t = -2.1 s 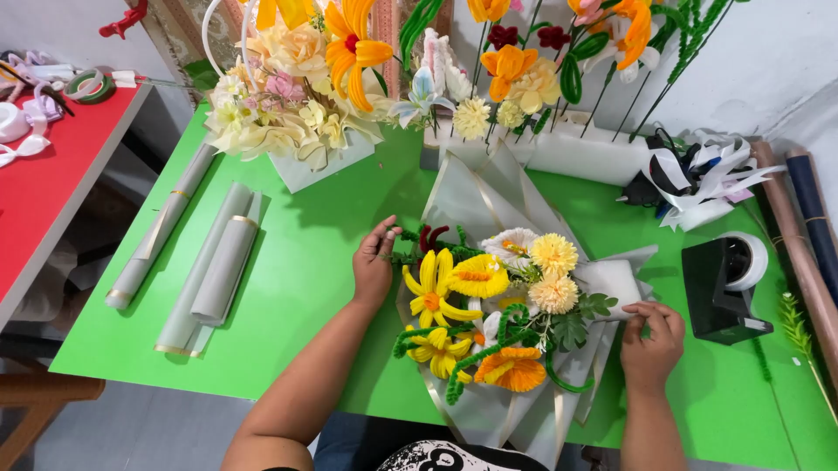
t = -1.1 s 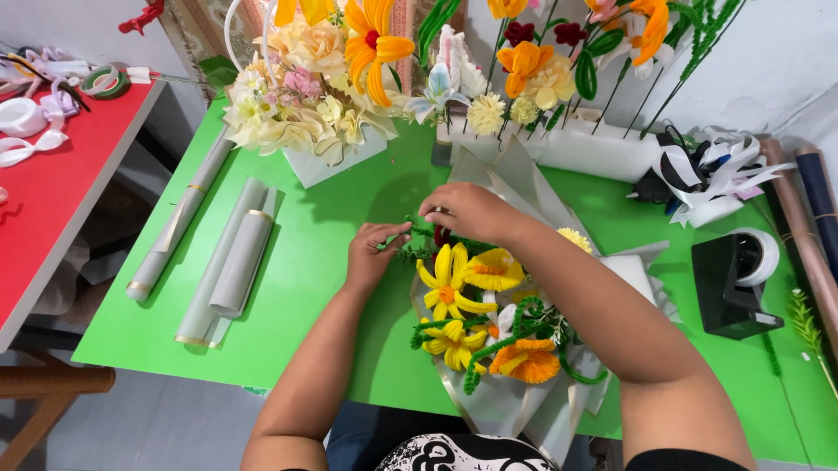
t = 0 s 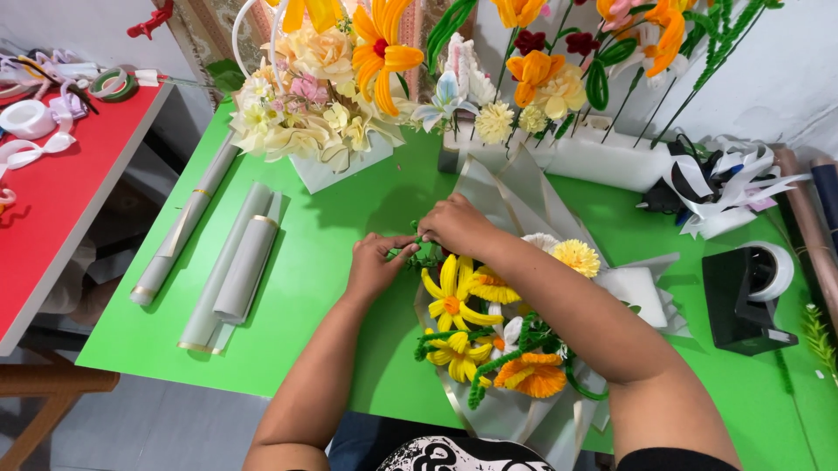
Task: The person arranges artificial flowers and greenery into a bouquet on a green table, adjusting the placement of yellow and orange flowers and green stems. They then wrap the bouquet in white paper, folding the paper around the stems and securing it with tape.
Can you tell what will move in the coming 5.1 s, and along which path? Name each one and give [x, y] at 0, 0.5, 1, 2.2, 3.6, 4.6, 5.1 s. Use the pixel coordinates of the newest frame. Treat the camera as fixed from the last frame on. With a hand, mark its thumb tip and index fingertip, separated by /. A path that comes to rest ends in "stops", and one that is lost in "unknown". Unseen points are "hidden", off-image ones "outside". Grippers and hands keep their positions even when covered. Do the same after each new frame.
left hand: [415, 246]/[417, 239] [415, 236]/[416, 230] [424, 240]/[421, 235] [427, 242]/[422, 236] [413, 241]/[414, 234] [382, 246]/[381, 228] [402, 319]/[401, 308]
right hand: [422, 239]/[425, 236] [427, 237]/[427, 229] [436, 236]/[435, 233] [437, 237]/[431, 229] [469, 208]/[462, 203] [710, 331]/[705, 333] [693, 325]/[687, 327]

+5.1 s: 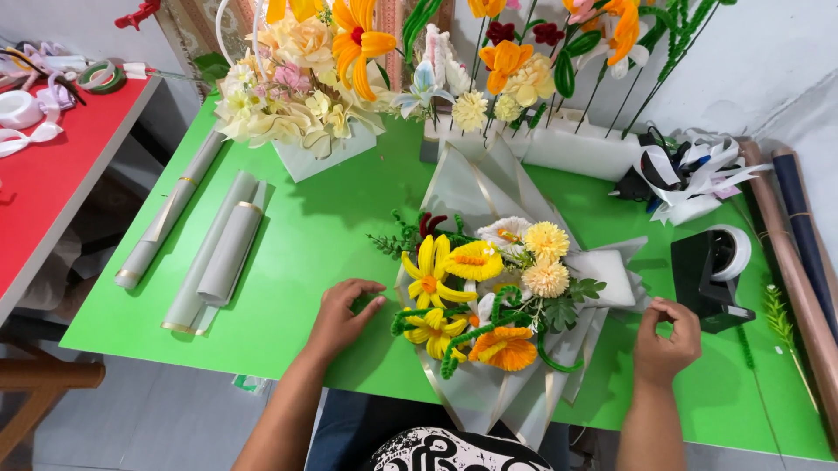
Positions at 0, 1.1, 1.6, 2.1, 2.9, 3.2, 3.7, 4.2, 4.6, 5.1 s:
left hand: [384, 300]/[383, 291] [389, 296]/[391, 304] [384, 323]/[393, 311] [412, 333]/[415, 306] [374, 325]/[413, 309] [415, 331]/[409, 340] [419, 331]/[403, 342] [413, 335]/[427, 326] [418, 334]/[426, 334] [423, 328]/[422, 327]

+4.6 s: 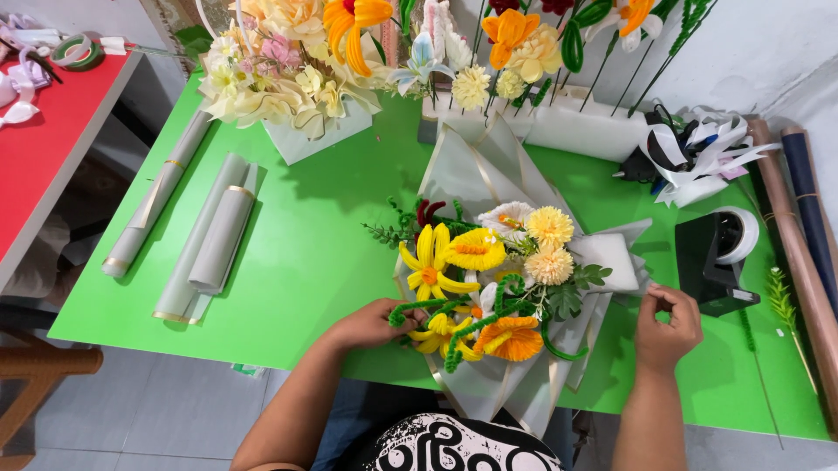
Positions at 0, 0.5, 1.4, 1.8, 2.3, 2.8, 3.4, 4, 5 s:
left hand: [418, 323]/[426, 323] [424, 317]/[422, 316] [410, 287]/[420, 283] [405, 283]/[417, 285] [412, 280]/[416, 289] [394, 288]/[406, 273] [420, 326]/[437, 302] [420, 306]/[425, 276] [417, 335]/[414, 335]
right hand: [657, 289]/[653, 291] [657, 289]/[652, 291] [656, 287]/[652, 291] [657, 290]/[653, 292] [656, 292]/[650, 292] [657, 290]/[652, 292] [652, 291]/[646, 293] [659, 291]/[652, 294] [432, 321]/[422, 308]

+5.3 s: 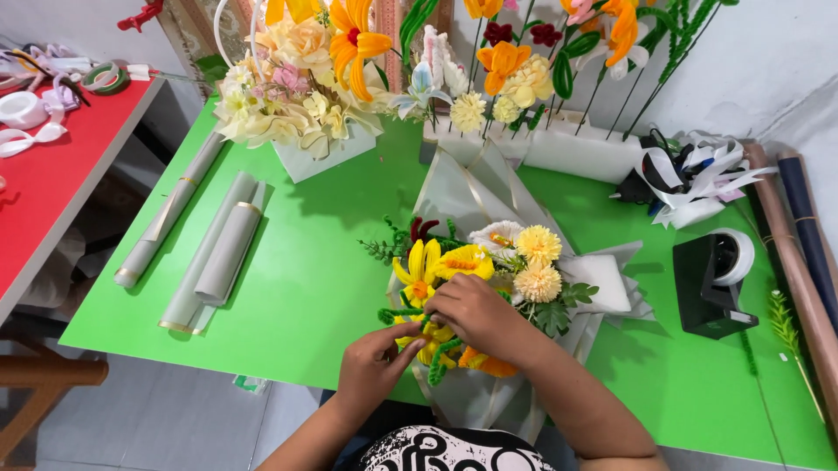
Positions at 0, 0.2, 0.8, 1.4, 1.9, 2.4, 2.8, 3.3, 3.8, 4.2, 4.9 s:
left hand: [423, 344]/[419, 327] [426, 333]/[427, 318] [430, 330]/[431, 312] [431, 317]/[433, 310] [437, 324]/[433, 311] [435, 326]/[429, 315] [435, 326]/[428, 317] [436, 330]/[434, 316] [429, 312]/[426, 303] [435, 320]/[429, 308] [444, 324]/[426, 308]
right hand: [432, 317]/[431, 314] [440, 312]/[435, 308] [440, 310]/[432, 306] [442, 310]/[436, 307] [442, 317]/[435, 306] [441, 325]/[429, 307] [440, 328]/[428, 307] [442, 322]/[430, 307] [439, 317]/[431, 305] [441, 314]/[434, 305] [449, 307]/[425, 291]

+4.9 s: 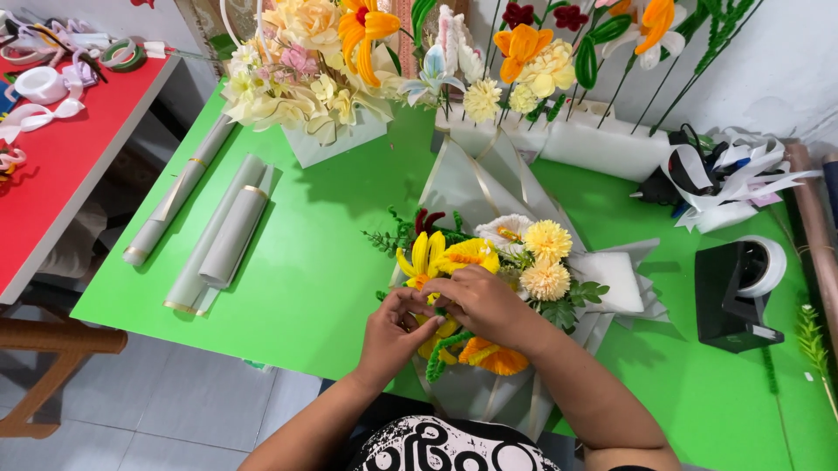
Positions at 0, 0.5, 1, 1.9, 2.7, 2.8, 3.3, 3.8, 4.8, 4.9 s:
left hand: [441, 320]/[423, 303] [431, 313]/[423, 298] [433, 316]/[424, 289] [441, 321]/[425, 289] [436, 314]/[429, 288] [433, 314]/[429, 288] [435, 321]/[426, 305] [439, 317]/[444, 307] [441, 315]/[438, 299] [443, 316]/[439, 302]
right hand: [446, 303]/[422, 286] [447, 317]/[422, 287] [446, 321]/[427, 295] [445, 303]/[428, 300] [441, 326]/[435, 301] [445, 323]/[435, 299] [454, 315]/[435, 297] [446, 319]/[444, 306] stops

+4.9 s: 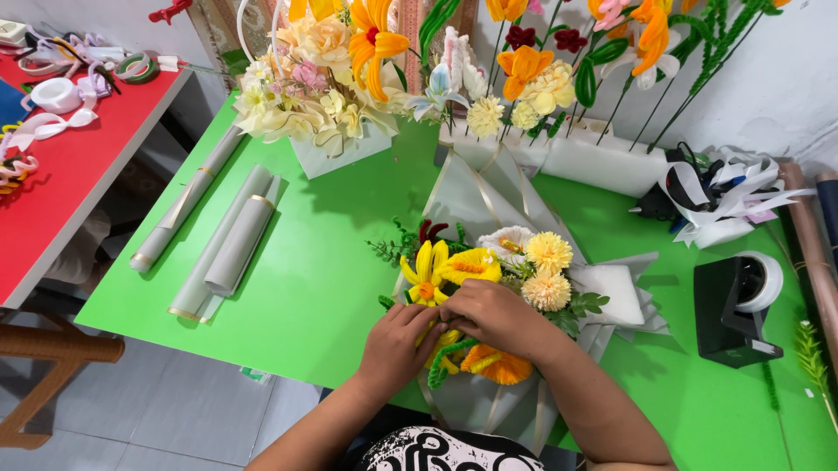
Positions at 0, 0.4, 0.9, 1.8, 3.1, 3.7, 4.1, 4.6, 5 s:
left hand: [445, 327]/[441, 313] [445, 328]/[443, 319] [454, 336]/[452, 325] [454, 338]/[455, 325] [436, 318]/[442, 315] [434, 313]/[440, 310] [435, 319]/[440, 322] [429, 321]/[436, 318] [439, 330]/[441, 310]
right hand: [450, 325]/[448, 321] [461, 320]/[457, 324] [466, 319]/[454, 316] [456, 320]/[452, 316] [454, 311]/[449, 306] [455, 319]/[453, 310] [452, 325]/[460, 323] [454, 321]/[464, 319] [447, 324]/[453, 318]

